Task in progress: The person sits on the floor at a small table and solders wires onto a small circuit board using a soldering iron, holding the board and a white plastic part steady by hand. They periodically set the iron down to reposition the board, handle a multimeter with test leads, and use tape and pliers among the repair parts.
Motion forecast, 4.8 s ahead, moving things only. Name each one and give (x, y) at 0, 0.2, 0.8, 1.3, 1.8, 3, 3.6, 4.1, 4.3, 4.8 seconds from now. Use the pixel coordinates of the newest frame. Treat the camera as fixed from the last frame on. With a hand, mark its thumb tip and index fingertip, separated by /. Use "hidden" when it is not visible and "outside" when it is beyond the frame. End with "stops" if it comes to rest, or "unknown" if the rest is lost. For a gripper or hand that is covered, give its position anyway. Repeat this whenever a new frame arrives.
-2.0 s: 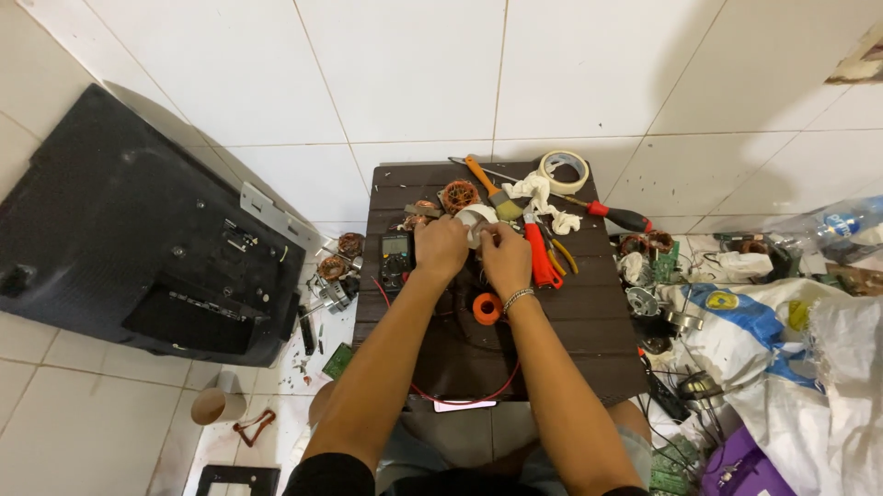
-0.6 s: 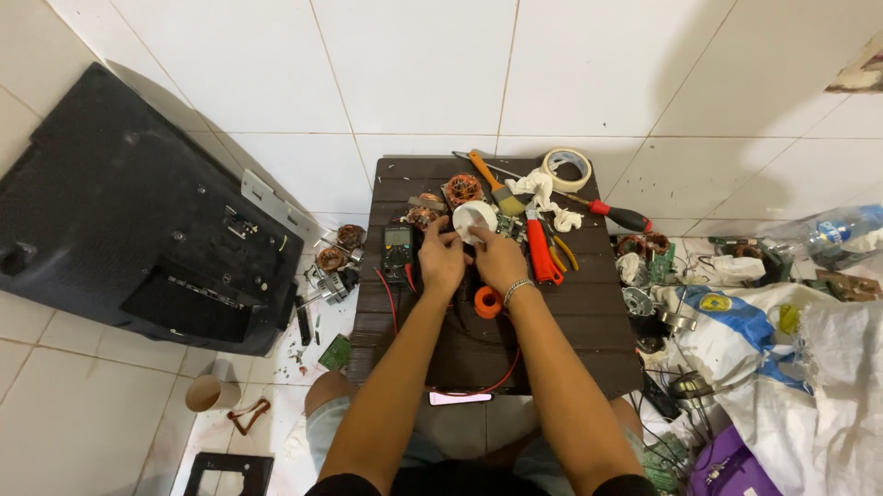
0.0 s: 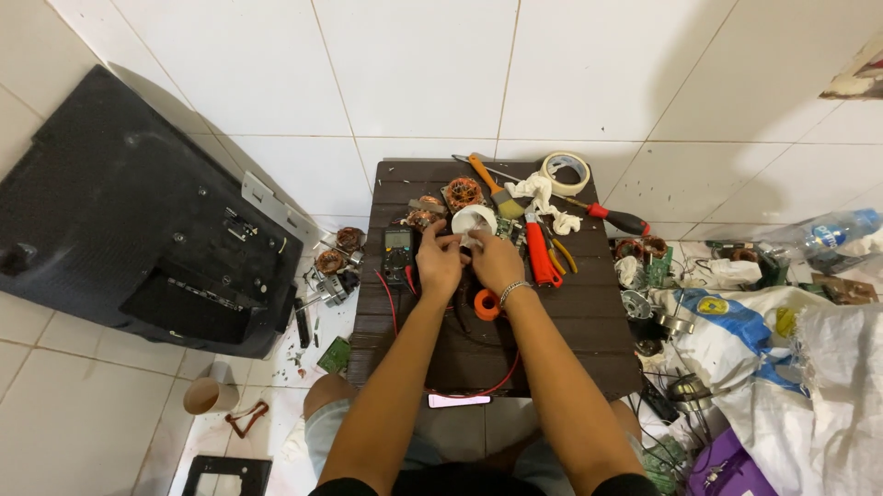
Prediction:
white plastic bulb housing with wires: (473, 223) (472, 223) (484, 225) (489, 224) (499, 223) (492, 215) stops
left hand: (454, 244)/(444, 224) (452, 246)/(445, 225) (459, 254)/(452, 226) (468, 241)/(470, 247) (481, 241)/(477, 240) (474, 232)/(465, 241) (473, 235)/(471, 236) (478, 232)/(468, 232) (479, 235)/(473, 233) (477, 246)/(480, 230)
right hand: (473, 248)/(467, 235) (470, 240)/(466, 230) (470, 235)/(471, 250) (480, 246)/(478, 250) (486, 244)/(483, 248) (481, 236)/(480, 241) (481, 235)/(477, 240) (480, 236)/(477, 237) (480, 237)/(477, 237) (487, 233)/(481, 238)

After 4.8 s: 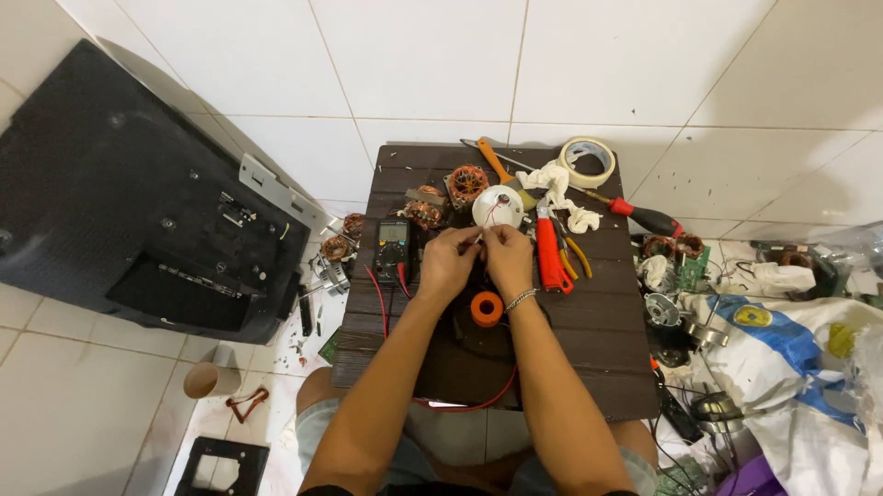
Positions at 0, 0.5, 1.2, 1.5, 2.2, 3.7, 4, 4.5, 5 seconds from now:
left hand: (475, 246)/(479, 228) (474, 241)/(476, 234) (475, 242)/(476, 236) (477, 244)/(477, 236) (482, 246)/(483, 242) (482, 242)/(483, 241) (485, 245)/(486, 243) (476, 246)/(476, 243) (478, 249)/(476, 247)

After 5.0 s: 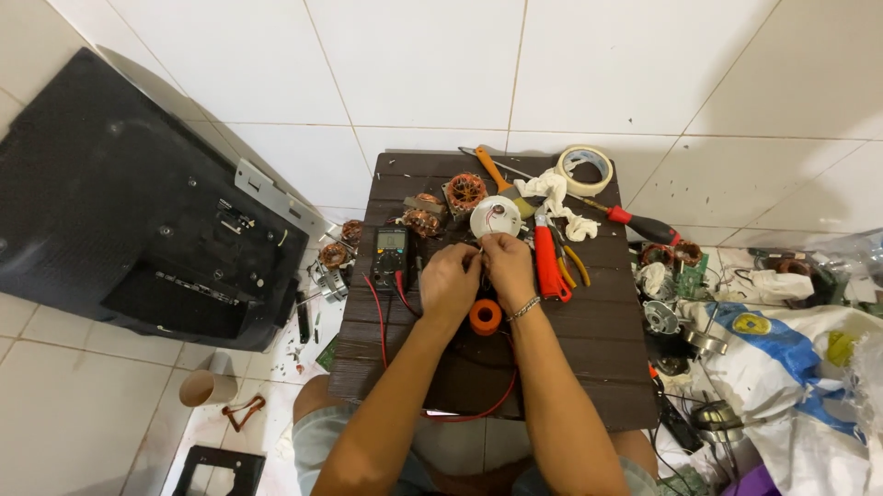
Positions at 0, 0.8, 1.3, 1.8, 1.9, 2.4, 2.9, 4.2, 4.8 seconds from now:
left hand: (476, 257)/(474, 256) (481, 260)/(478, 258) (469, 252)/(467, 252) (470, 251)/(459, 240) (494, 258)/(494, 252) (501, 270)/(504, 257) (499, 300)/(507, 279) (483, 179)/(490, 180) (492, 171)/(489, 167)
right hand: (485, 236)/(477, 245) (490, 228)/(486, 237) (475, 232)/(472, 241) (478, 234)/(472, 242) (474, 236)/(466, 238) (481, 227)/(476, 238) (479, 231)/(474, 239) (559, 253)/(572, 254) (567, 235)/(575, 246)

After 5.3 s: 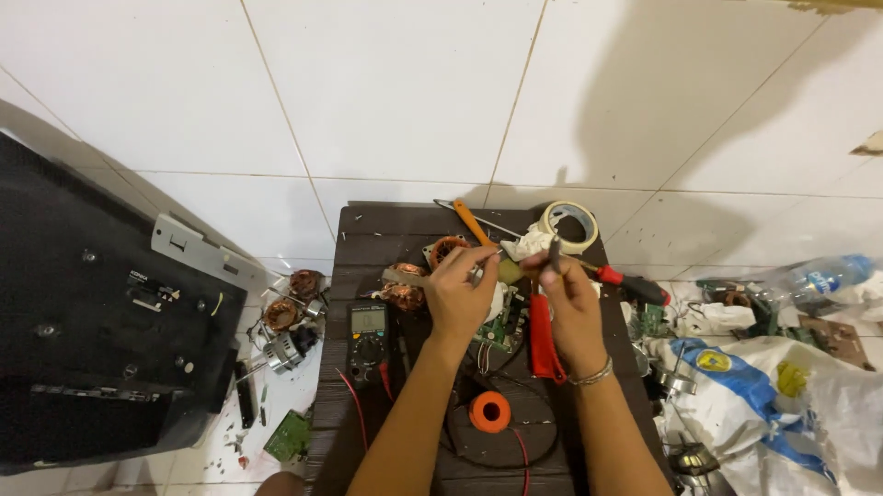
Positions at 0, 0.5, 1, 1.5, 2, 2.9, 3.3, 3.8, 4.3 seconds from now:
yellow-handled pliers: (555, 258) (517, 275) (516, 277) (514, 277) (517, 278) (544, 272) (530, 274) (537, 273) (544, 272)
left hand: (493, 254)/(498, 250) (498, 253)/(502, 249) (498, 255)/(503, 252) (497, 255)/(502, 255) (501, 260)/(504, 263) (513, 268)/(515, 270) (514, 275)/(518, 278) (511, 277)/(509, 283) (501, 272)/(503, 276)
right hand: (544, 269)/(540, 281) (508, 288)/(519, 303) (513, 290)/(527, 307) (513, 289)/(527, 307) (516, 286)/(534, 308) (544, 273)/(544, 261) (522, 281)/(520, 273) (529, 279)/(528, 281) (547, 271)/(545, 271)

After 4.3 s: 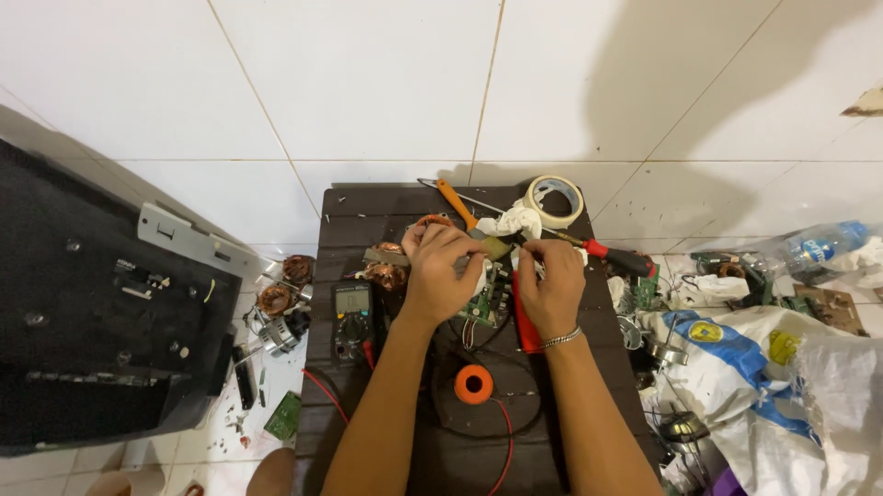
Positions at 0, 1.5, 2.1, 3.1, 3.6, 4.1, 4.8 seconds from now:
white plastic bulb housing with wires: (477, 278) (453, 273) stops
orange solder spool: (473, 384) (469, 381) (406, 399) (433, 341) (435, 336) (399, 328) (402, 325)
orange soldering iron: hidden (620, 398) hidden (507, 308) (480, 309) (554, 283) (540, 291)
left hand: (480, 250)/(482, 254) (476, 404)/(461, 360) (412, 397)/(392, 370) (448, 350)/(430, 327) (455, 343)/(431, 323) (418, 331)/(396, 319) (417, 332)/(399, 315)
right hand: (527, 248)/(525, 247) (600, 404)/(617, 389) (624, 379)/(620, 378) (492, 328)/(482, 312) (465, 319)/(462, 309) (574, 274)/(559, 276) (551, 276)/(542, 282)

